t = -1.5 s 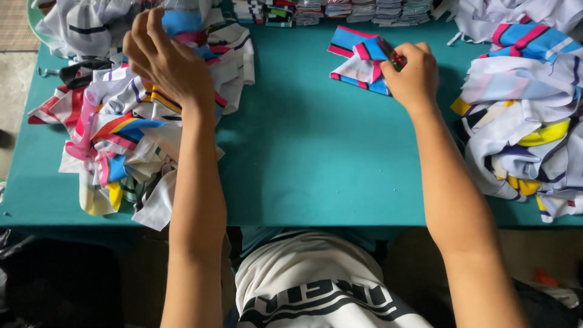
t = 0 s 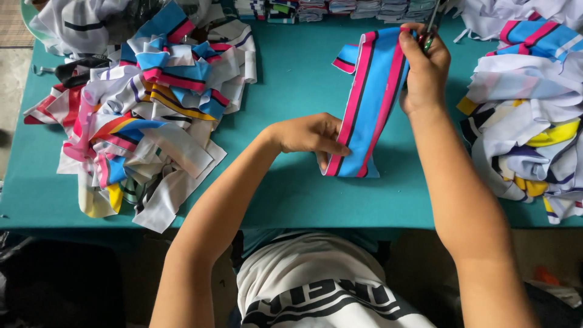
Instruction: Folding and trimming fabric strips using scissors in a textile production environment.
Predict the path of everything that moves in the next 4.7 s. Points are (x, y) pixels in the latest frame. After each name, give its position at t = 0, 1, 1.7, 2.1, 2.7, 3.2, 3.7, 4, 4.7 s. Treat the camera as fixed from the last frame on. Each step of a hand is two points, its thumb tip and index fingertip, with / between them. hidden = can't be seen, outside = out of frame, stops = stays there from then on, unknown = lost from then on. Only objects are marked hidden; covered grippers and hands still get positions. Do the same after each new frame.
blue fabric strip with pink and black stripes: (372, 100) (308, 75) (335, 36) (358, 41) (359, 66) (338, 45) (334, 51) (316, 63) (361, 77)
small thread snips with black blades: (428, 33) (351, 75) (434, 66) (444, 57) (459, 42) (472, 30) (395, 62) (419, 56) (462, 29)
left hand: (347, 156)/(355, 155) (290, 52)/(305, 47) (239, 35)/(245, 42) (238, 48)/(240, 57) (259, 56)/(252, 75) (253, 50)/(228, 18) (317, 76)/(356, 118) (287, 54)/(293, 45) (300, 71)/(307, 78)
right hand: (403, 34)/(406, 31) (338, 86)/(338, 80) (426, 44)/(430, 35) (495, 21)/(477, 20) (488, 19)/(471, 23) (456, 21)/(456, 51) (384, 70)/(385, 83) (402, 100)/(405, 77) (444, 38)/(437, 59)

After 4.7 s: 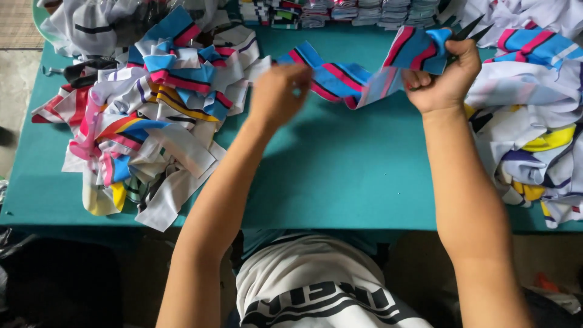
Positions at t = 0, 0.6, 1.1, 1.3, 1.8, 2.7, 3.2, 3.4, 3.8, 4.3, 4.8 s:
blue fabric strip with pink and black stripes: (364, 82) (335, 87) (324, 38) (312, 38) (311, 54) (316, 61) (317, 58) (308, 55) (309, 55) (312, 51) (308, 48)
small thread snips with black blades: (465, 36) (389, 69) (376, 64) (379, 58) (362, 71) (372, 71) (369, 67) (362, 72) (355, 81) (360, 75) (353, 85)
left hand: (304, 75)/(311, 82) (343, 81)/(359, 90) (322, 49)/(313, 61) (336, 52)/(312, 72) (329, 70)/(314, 76) (343, 82)/(327, 80) (325, 59)/(315, 77) (329, 65)/(323, 69) (327, 58)/(318, 71) (333, 66)/(316, 74) (327, 63)/(320, 60)
right hand: (447, 45)/(440, 65) (376, 81)/(371, 71) (358, 59)/(360, 70) (362, 54)/(361, 60) (355, 84)/(342, 77) (349, 77)/(360, 81) (355, 78)/(355, 85) (355, 80)/(345, 78) (347, 85)/(336, 80) (352, 83)/(346, 82) (362, 78)/(345, 98)

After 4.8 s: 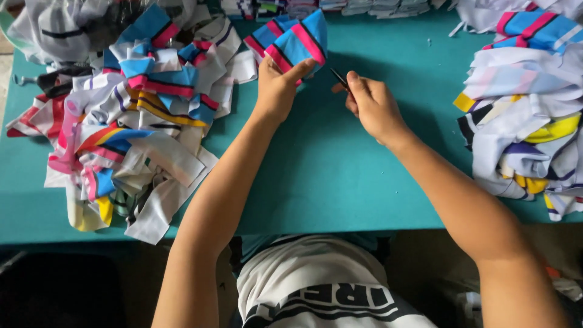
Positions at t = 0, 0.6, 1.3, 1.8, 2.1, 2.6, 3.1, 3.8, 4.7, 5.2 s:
blue fabric strip with pink and black stripes: (293, 44) (303, 51) (301, 51) (301, 51) (302, 52) (299, 49) (301, 51) (303, 52) (305, 53) (307, 56)
left hand: (314, 59)/(306, 56) (326, 75)/(315, 74) (328, 74)/(315, 78) (328, 75)/(317, 74) (330, 76)/(316, 77) (325, 73)/(314, 67) (328, 76)/(314, 77) (331, 79)/(319, 70) (334, 80)/(321, 78) (336, 84)/(326, 73)
right hand: (352, 73)/(335, 94) (343, 78)/(333, 103) (343, 77)/(341, 102) (344, 76)/(341, 102) (344, 75)/(340, 102) (344, 77)/(343, 103) stops

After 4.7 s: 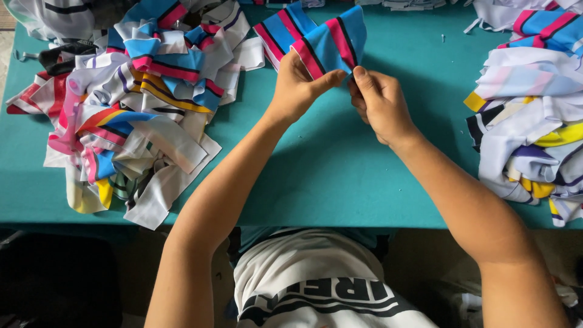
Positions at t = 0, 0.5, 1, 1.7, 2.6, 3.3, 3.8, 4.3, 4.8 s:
blue fabric strip with pink and black stripes: (319, 42) (320, 45) (320, 45) (323, 47) (322, 46) (322, 47) (323, 47) (324, 50) (327, 51)
small thread snips with black blades: (353, 78) (356, 82) (356, 82) (359, 85) (358, 84) (357, 84) (359, 85) stops
left hand: (347, 72)/(334, 69) (349, 76)/(339, 64) (349, 78)/(338, 64) (353, 80)/(344, 70) (350, 81)/(343, 63) (352, 81)/(344, 67) (353, 82)/(343, 73) (355, 86)/(347, 72) (356, 91)/(350, 65)

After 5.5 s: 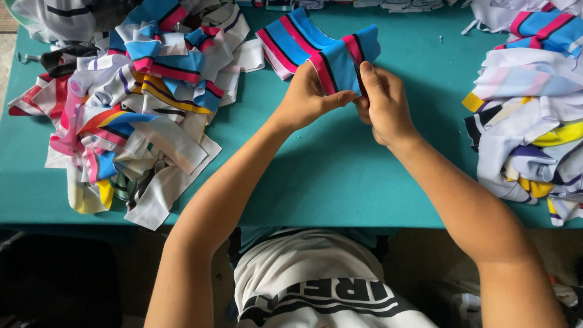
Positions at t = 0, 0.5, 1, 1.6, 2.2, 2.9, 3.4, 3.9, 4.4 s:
blue fabric strip with pink and black stripes: (329, 55) (329, 55) (329, 55) (327, 56) (325, 60) (322, 54) (319, 65) (319, 67) (318, 111)
small thread snips with black blades: (363, 89) (362, 89) (361, 85) (358, 79) (354, 80) (360, 82) (378, 63) (369, 66) (356, 133)
left hand: (357, 94)/(351, 71) (358, 93)/(351, 70) (358, 95)/(352, 71) (354, 95)/(349, 79) (350, 103)/(348, 74) (350, 91)/(345, 72) (335, 59)/(334, 83) (346, 81)/(319, 100) (286, 33)/(288, 9)
right hand: (364, 66)/(364, 94) (363, 67)/(365, 96) (364, 67)/(364, 95) (364, 66)/(361, 93) (361, 65)/(351, 92) (366, 63)/(359, 86) (352, 77)/(359, 74) (356, 78)/(356, 73) (348, 148)/(341, 148)

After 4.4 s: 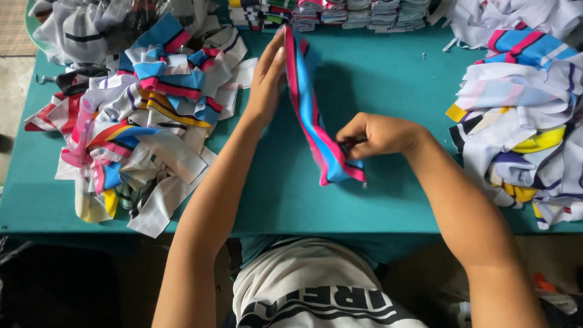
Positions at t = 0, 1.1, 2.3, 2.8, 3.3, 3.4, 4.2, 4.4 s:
blue fabric strip with pink and black stripes: (314, 123) (331, 89) (334, 95) (315, 60) (319, 65) stops
small thread snips with black blades: (351, 143) (364, 94) (375, 76) (369, 81) (341, 92) stops
left hand: (283, 53)/(285, 32) (348, 96)/(334, 99) (347, 105)/(337, 107) (318, 76)/(310, 54) (330, 90)/(320, 60) (332, 90)/(321, 61) (334, 88)/(320, 57) (336, 90)/(323, 62)
right hand: (343, 158)/(337, 157) (342, 113)/(347, 109) (345, 93)/(347, 76) (376, 64)/(351, 82) (350, 81)/(338, 109) (348, 80)/(341, 108) (348, 80)/(346, 110) (348, 79)/(347, 109)

